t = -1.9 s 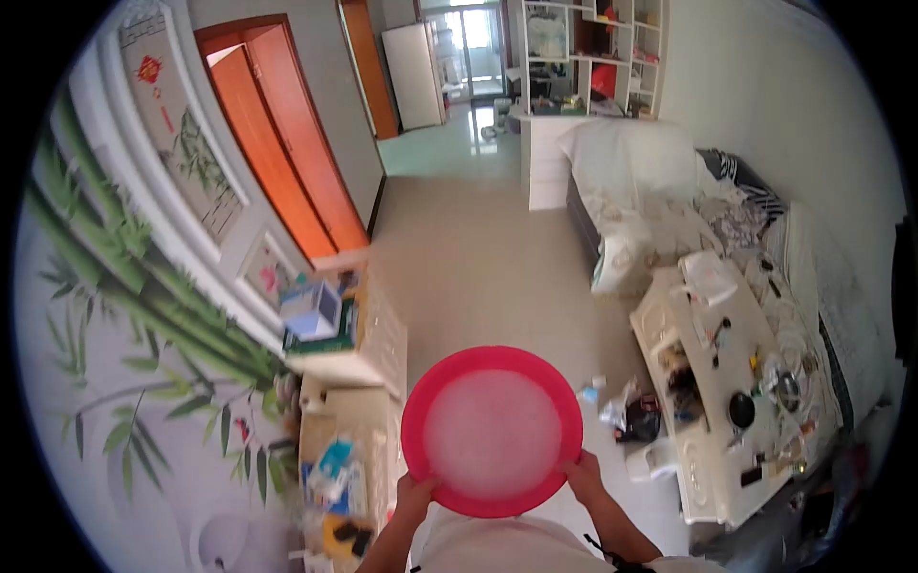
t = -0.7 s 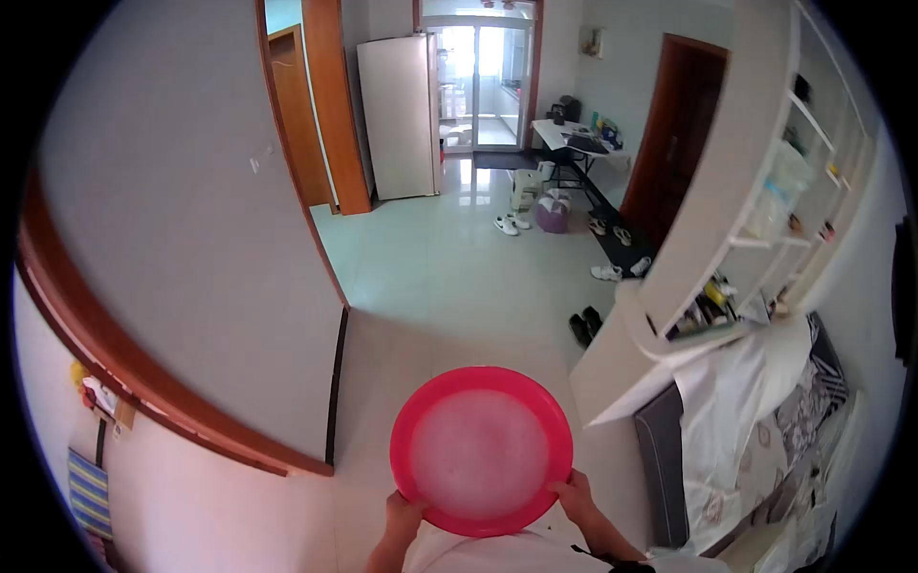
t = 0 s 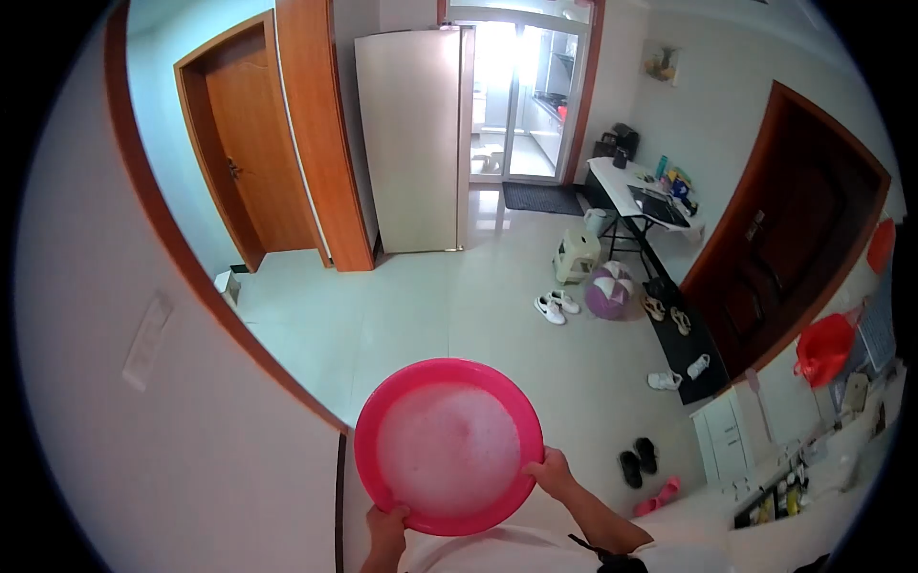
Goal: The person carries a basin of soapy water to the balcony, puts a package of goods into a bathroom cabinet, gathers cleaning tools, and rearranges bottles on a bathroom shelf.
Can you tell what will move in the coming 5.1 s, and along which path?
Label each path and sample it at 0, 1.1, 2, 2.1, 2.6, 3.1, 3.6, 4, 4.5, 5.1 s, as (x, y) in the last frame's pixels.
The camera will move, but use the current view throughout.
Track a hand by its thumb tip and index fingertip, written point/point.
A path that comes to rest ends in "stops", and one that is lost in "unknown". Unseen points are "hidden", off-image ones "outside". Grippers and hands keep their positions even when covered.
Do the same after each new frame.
pink plastic basin: (449, 447) (272, 215) (160, 252) (150, 256) (118, 272) (112, 266) (121, 268) (132, 278) (151, 300) (158, 306)
left hand: (406, 509)/(402, 495) (264, 229)/(262, 231) (159, 252)/(158, 255) (147, 255)/(145, 257) (111, 274)/(111, 277) (101, 273)/(101, 274) (110, 276)/(111, 277) (123, 286)/(124, 286) (143, 306)/(144, 308) (150, 311)/(151, 314)
right hand: (524, 468)/(522, 459) (295, 191)/(293, 192) (169, 226)/(169, 232) (160, 232)/(159, 238) (127, 252)/(126, 256) (116, 254)/(117, 255) (124, 259)/(125, 260) (134, 270)/(135, 271) (153, 292)/(155, 294) (160, 297)/(162, 299)

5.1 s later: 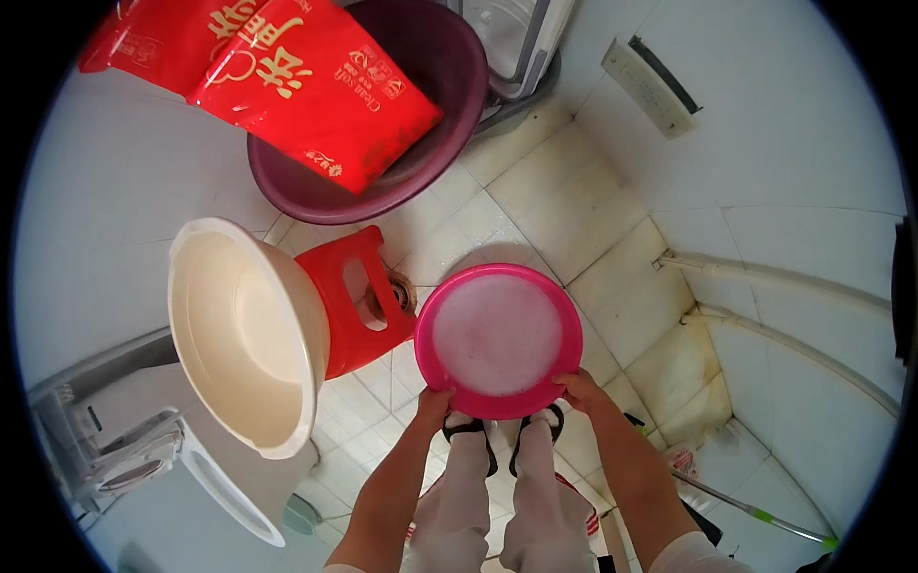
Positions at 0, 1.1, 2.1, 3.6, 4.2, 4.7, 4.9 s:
red toilet paper package: (280, 79) (316, 71) hidden outside outside outside outside
right hand: (552, 377)/(551, 364) outside unknown

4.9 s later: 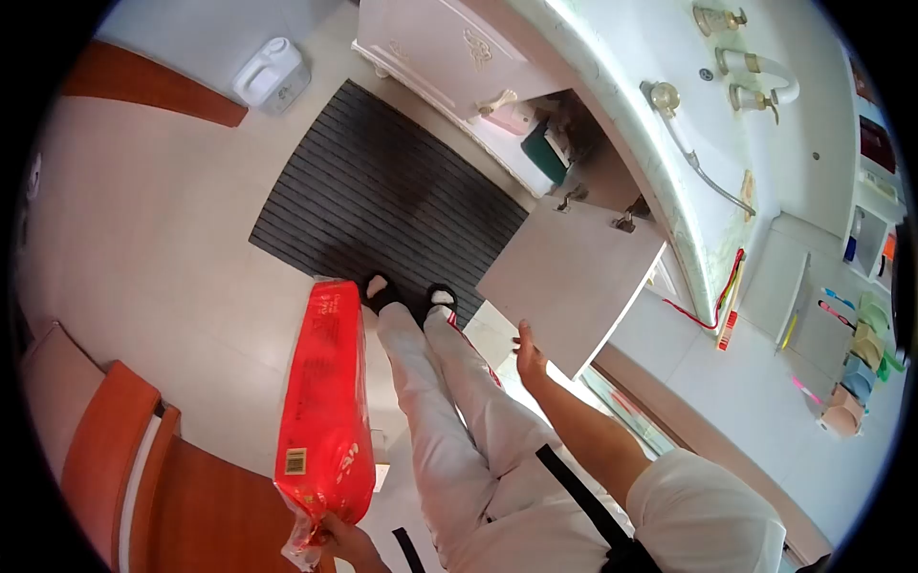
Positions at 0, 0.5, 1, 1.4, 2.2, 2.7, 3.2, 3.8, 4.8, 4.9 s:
red toilet paper package: (326, 408) (332, 432) (315, 417) (318, 402) (379, 216) (443, 141) (485, 131) (541, 105) hidden hidden
white right cabinet door: (571, 282) (585, 277) (585, 277) (585, 277) (585, 277) (585, 277) (585, 277) (585, 277) (658, 279) (646, 288)
white left cabinet door: (448, 50) (451, 51) (292, 73) (290, 56) (290, 56) (290, 56) (290, 56) (290, 56) (309, 66) (291, 71)
left hand: (319, 508)/(302, 505) (317, 523)/(292, 516) (307, 503)/(293, 499) (311, 507)/(299, 498) (183, 262)/(176, 244) (368, 96)/(344, 65) (409, 71)/(397, 37) (497, 35)/(497, 8) (229, 103)/(204, 48) (224, 125)/(219, 95)
right hand: (529, 323)/(527, 329) (498, 102)/(520, 100) (233, 161)/(258, 149) (350, 206)/(373, 202) (551, 243)/(528, 227) (548, 244)/(540, 223) (553, 231)/(552, 212) (583, 177)/(577, 172) (616, 347)/(654, 352) (589, 354)/(616, 346)

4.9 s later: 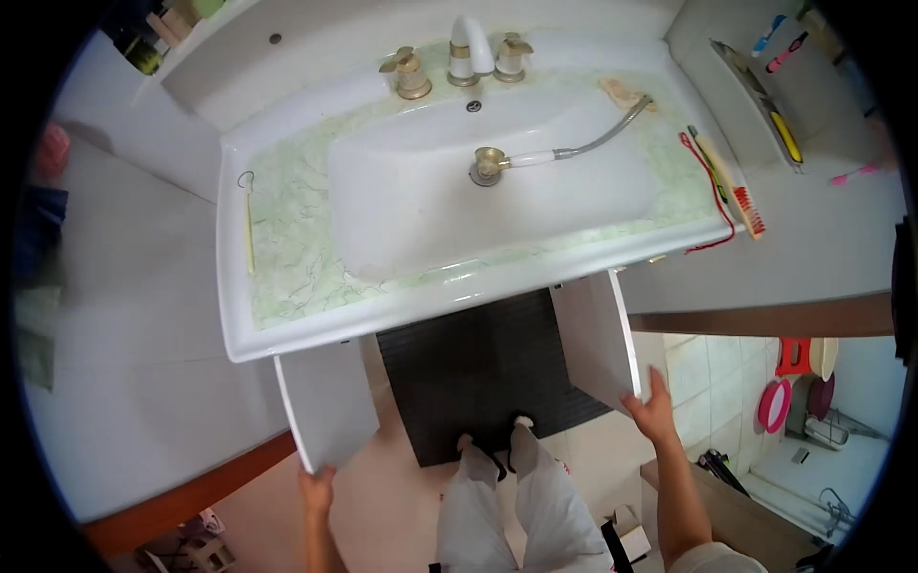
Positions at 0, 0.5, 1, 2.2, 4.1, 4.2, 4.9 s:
white right cabinet door: (597, 338) (558, 332) hidden hidden hidden hidden hidden
white left cabinet door: (327, 401) (373, 363) hidden hidden hidden hidden hidden
left hand: (323, 463)/(308, 451) (426, 383)/(411, 371) (447, 340)/(430, 314) unknown
right hand: (629, 396)/(652, 364) (477, 370)/(513, 347) (456, 322)/(451, 312) outside (819, 447)/(816, 447) (839, 427)/(835, 429) (825, 403)/(824, 403)

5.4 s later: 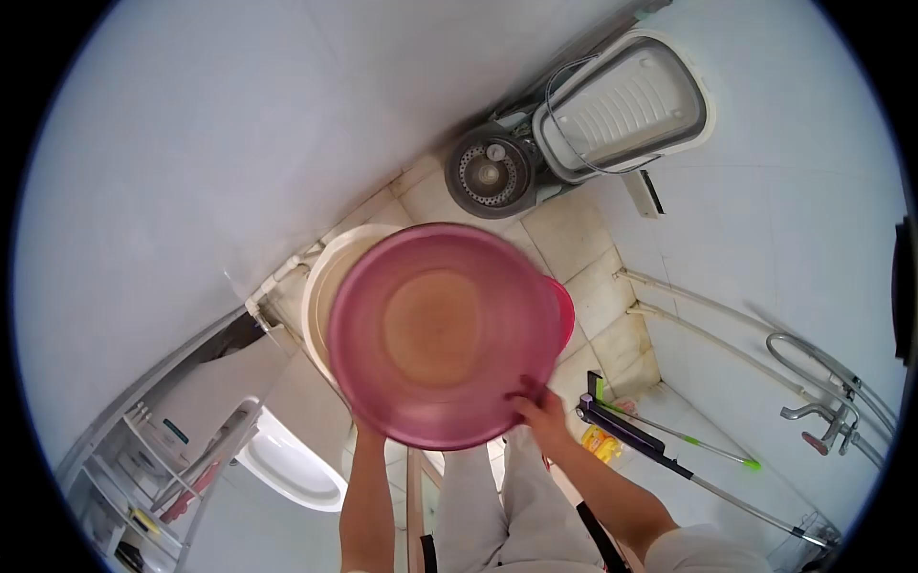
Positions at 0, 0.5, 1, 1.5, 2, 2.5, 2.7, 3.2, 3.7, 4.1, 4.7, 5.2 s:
purple plastic basin: (445, 335) (391, 323) (394, 325) (425, 278) (497, 196) (541, 246) stops
cream plastic basin: (337, 294) (396, 317) (389, 319) (420, 263) (485, 187) (462, 221) stops
red plastic stool: (436, 332) (436, 332) (436, 332) (436, 332) (436, 332) (436, 332) (436, 332) (412, 304) (449, 349) (521, 218) (532, 155) (538, 155)
left hand: (367, 387)/(372, 373) (343, 398)/(368, 382) (380, 382)/(374, 379) (392, 354)/(376, 336) (467, 258)/(459, 253) (470, 257)/(473, 250) (409, 310)/(396, 307) (362, 300)/(378, 292) (527, 486)/(492, 487) (553, 353)/(534, 333) (495, 232)/(492, 221) (461, 366)/(437, 351)
right hand: (517, 400)/(519, 379) (451, 355)/(460, 344) (450, 364)/(475, 366) (516, 386)/(515, 398) (568, 420)/(563, 425) (554, 420)/(551, 424) (554, 422)/(552, 425) (548, 423)/(546, 426) (591, 385)/(584, 356) (594, 286)/(587, 279) (624, 235)/(579, 233) (593, 267)/(575, 269)

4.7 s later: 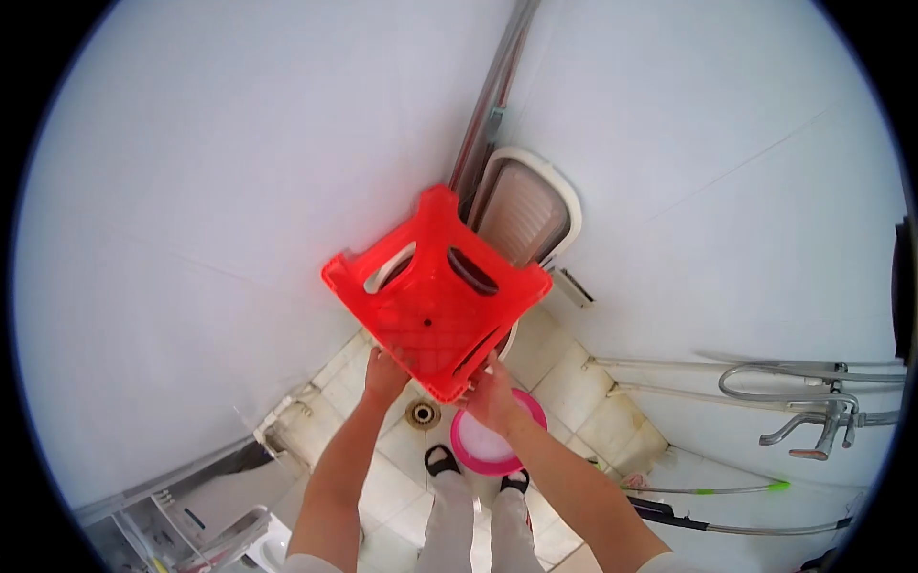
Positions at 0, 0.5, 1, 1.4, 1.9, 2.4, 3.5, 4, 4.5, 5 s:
bunch of gray metal mop poles: (491, 100) (491, 100) (491, 100) (491, 100) outside hidden hidden hidden hidden (747, 572)
left hand: (409, 369)/(406, 360) (409, 473)/(392, 463) outside outside/(360, 571) (293, 513)/(298, 523) (349, 440)/(353, 442) (470, 483)/(464, 477) outside/(440, 566) (390, 536)/(387, 534) (328, 308)/(328, 304)
right hand: (490, 353)/(458, 359) (475, 383)/(474, 386) (570, 438)/(572, 444) (500, 14)/(541, 23) outside unknown

